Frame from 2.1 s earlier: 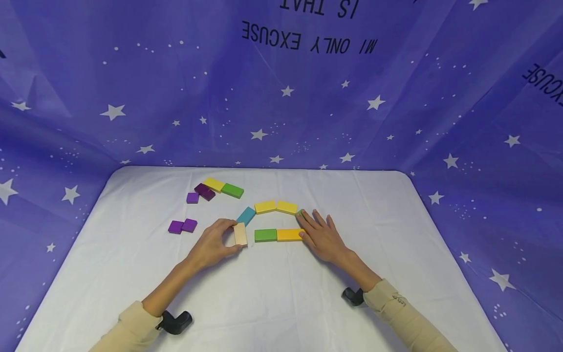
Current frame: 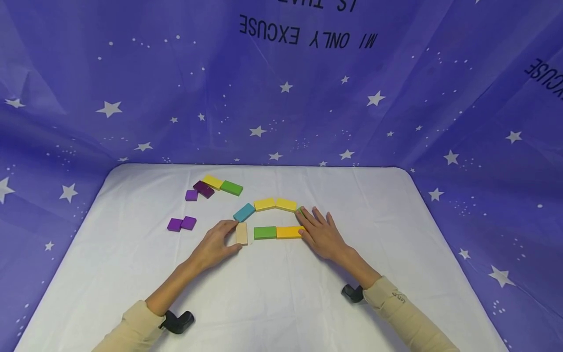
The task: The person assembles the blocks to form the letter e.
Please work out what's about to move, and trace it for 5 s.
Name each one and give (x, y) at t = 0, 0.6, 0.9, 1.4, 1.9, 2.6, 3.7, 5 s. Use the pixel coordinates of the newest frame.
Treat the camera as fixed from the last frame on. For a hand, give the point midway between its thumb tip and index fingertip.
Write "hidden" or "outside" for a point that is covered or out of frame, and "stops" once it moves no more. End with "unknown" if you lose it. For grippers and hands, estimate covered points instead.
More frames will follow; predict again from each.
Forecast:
small purple square block: (174, 225) (174, 225) (174, 225) (174, 225) (173, 226) (215, 223) (252, 234) (248, 233)
left hand: (237, 235) (230, 230) (204, 218) (170, 225) (169, 226) (211, 225) (249, 236) (246, 236)

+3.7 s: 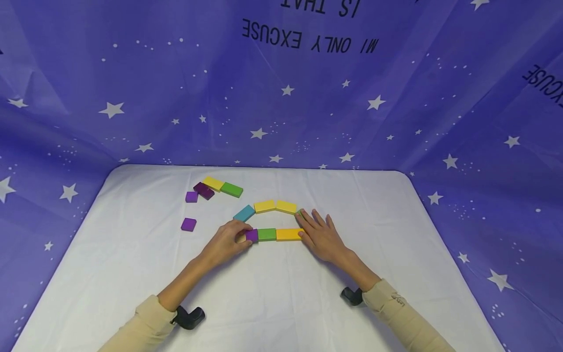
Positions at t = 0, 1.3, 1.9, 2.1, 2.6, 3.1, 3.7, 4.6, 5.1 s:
left hand: (249, 238) (246, 238) (246, 238) (246, 239) (246, 239) (239, 227) (201, 193) (197, 192) (200, 197)

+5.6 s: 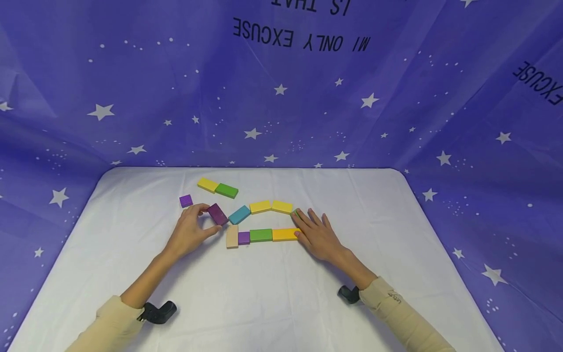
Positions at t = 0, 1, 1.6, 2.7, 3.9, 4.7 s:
dark purple rectangular block: (217, 214) (238, 259) stops
left hand: (211, 219) (234, 264) (234, 265) (232, 265) (232, 265) (208, 201)

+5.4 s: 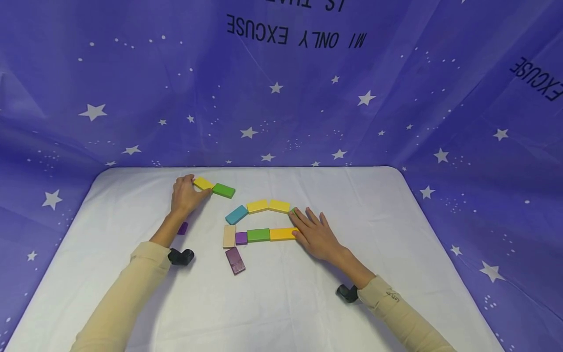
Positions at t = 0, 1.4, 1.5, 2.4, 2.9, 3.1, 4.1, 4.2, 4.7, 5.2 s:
yellow rectangular block: (203, 183) (204, 187) (207, 190) (247, 249) (261, 274) (261, 277) (257, 277) stops
left hand: (198, 184) (203, 189) (205, 192) (244, 249) (258, 274) (258, 277) (246, 274) (245, 273) (244, 276) (243, 278)

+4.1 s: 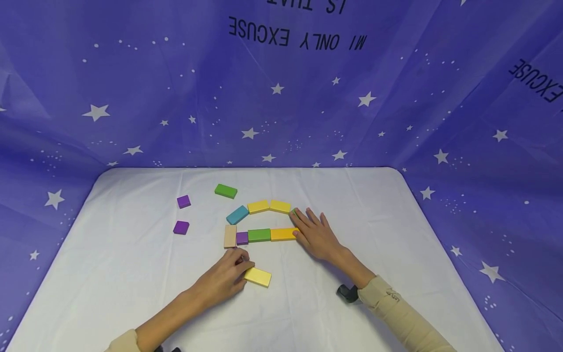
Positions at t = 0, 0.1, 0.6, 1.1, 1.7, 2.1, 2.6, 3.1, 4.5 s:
green rectangular block: (226, 191) (226, 191) (226, 191) (226, 191) (226, 191) (226, 191) (226, 191) (225, 190) (267, 249)
left hand: (247, 273) (246, 273) (245, 275) (244, 277) (244, 276) (238, 244) (223, 191) (218, 188) (259, 254)

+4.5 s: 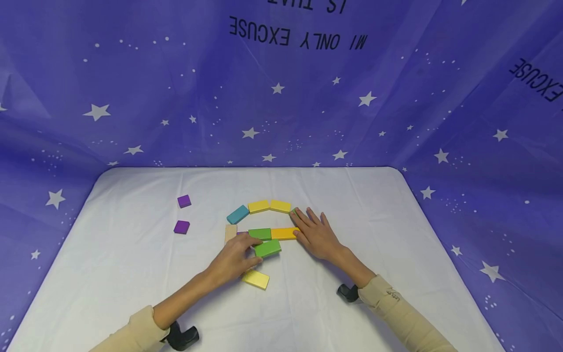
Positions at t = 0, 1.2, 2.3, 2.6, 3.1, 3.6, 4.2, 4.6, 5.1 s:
green rectangular block: (267, 248) (282, 277) (282, 282) stops
small purple square block: (181, 227) (181, 227) (181, 227) (181, 227) (181, 227) (181, 227) (204, 227) (242, 245) (282, 267)
left hand: (260, 253) (274, 281) (274, 288) (274, 287) (235, 248) (180, 226) (199, 231) (239, 249) (281, 272)

